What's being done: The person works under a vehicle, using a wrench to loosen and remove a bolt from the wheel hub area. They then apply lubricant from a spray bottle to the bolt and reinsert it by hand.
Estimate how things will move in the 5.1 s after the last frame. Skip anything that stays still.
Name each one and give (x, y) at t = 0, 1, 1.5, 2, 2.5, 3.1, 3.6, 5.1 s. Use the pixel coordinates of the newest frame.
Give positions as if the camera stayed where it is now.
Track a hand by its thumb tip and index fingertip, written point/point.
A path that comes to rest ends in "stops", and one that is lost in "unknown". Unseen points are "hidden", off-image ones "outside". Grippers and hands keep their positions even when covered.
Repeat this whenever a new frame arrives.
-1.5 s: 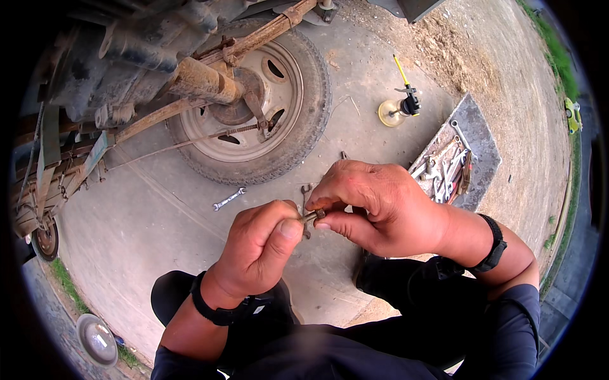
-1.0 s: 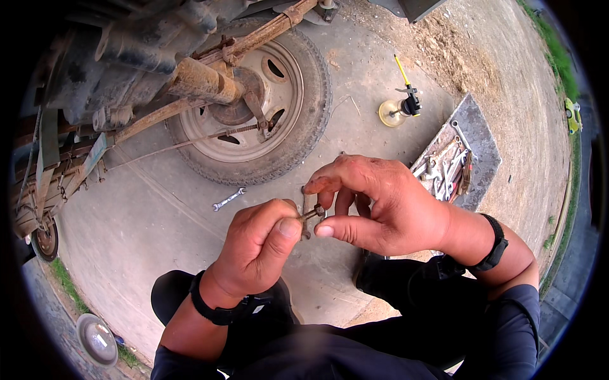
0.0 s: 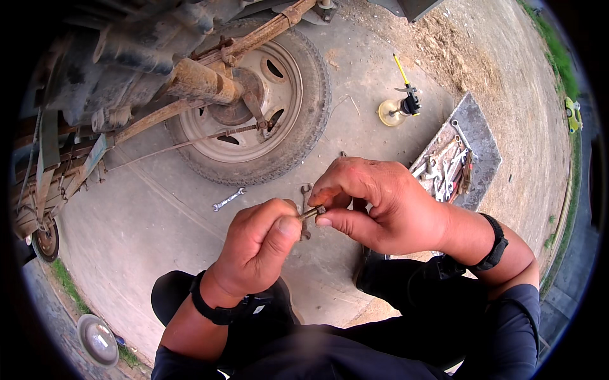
rusty metal bolt: (308, 214) (301, 203) (299, 206) (302, 203) (308, 202) (305, 204) stops
small hex nut: (321, 210) (315, 206) (314, 208) (318, 201) (321, 197) (324, 198) (329, 193) hidden
left hand: (296, 221)/(292, 232) (280, 195)/(300, 190) (275, 189)/(302, 202) (279, 192)/(299, 200) (290, 201)/(301, 208) (292, 210)/(299, 208) (278, 202)/(287, 222) (305, 215)/(293, 215)
right hand: (320, 223)/(322, 198) (319, 223)/(326, 202) (321, 220)/(315, 198) (323, 216)/(326, 198) (328, 211)/(324, 194) (329, 210)/(325, 191) (334, 205)/(324, 190) (322, 203)/(315, 196)

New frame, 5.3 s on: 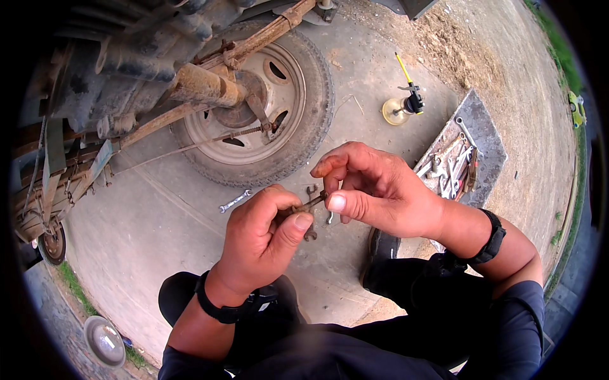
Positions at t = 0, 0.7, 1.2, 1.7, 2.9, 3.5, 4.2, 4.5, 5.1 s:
left hand: (312, 217)/(297, 213) (301, 205)/(307, 208) (302, 207)/(315, 203) (304, 209)/(309, 209) (298, 208)/(296, 211) (297, 199)/(304, 202) (289, 201)/(296, 204) (289, 194)/(299, 202) (291, 195)/(294, 198)
right hand: (328, 204)/(323, 195) (327, 214)/(318, 193) (328, 213)/(319, 193) (326, 218)/(322, 193) (328, 208)/(324, 193) (328, 204)/(323, 188) (328, 205)/(322, 191) (329, 204)/(323, 189) (334, 199)/(323, 188)

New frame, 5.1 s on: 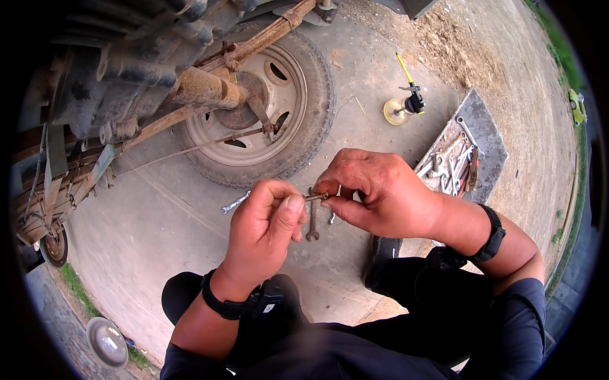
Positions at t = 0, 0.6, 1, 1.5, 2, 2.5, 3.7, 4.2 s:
left hand: (294, 197)/(297, 200) (304, 207)/(294, 205) (289, 191)/(304, 208) (291, 195)/(297, 212) (296, 197)/(300, 207) (301, 207)/(300, 213) (294, 194)/(302, 223) (309, 213)/(294, 208)
right hand: (337, 201)/(325, 190) (337, 204)/(331, 191) (335, 208)/(329, 194) (336, 211)/(331, 196) (334, 206)/(331, 191) (334, 210)/(331, 192) (331, 208)/(327, 189) (323, 205)/(327, 199)

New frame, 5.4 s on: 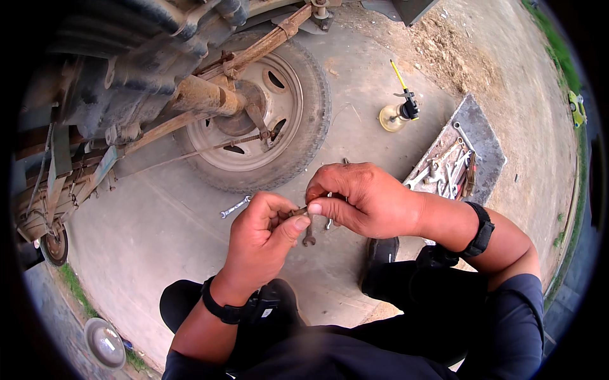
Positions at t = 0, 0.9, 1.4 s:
rusty metal bolt: (298, 212) (315, 203) (369, 163)
left hand: (303, 219)/(290, 214) (318, 223)/(304, 205) (295, 217)/(284, 208)
right hand: (313, 212)/(318, 205) (319, 189)/(336, 204) (373, 162)/(374, 154)

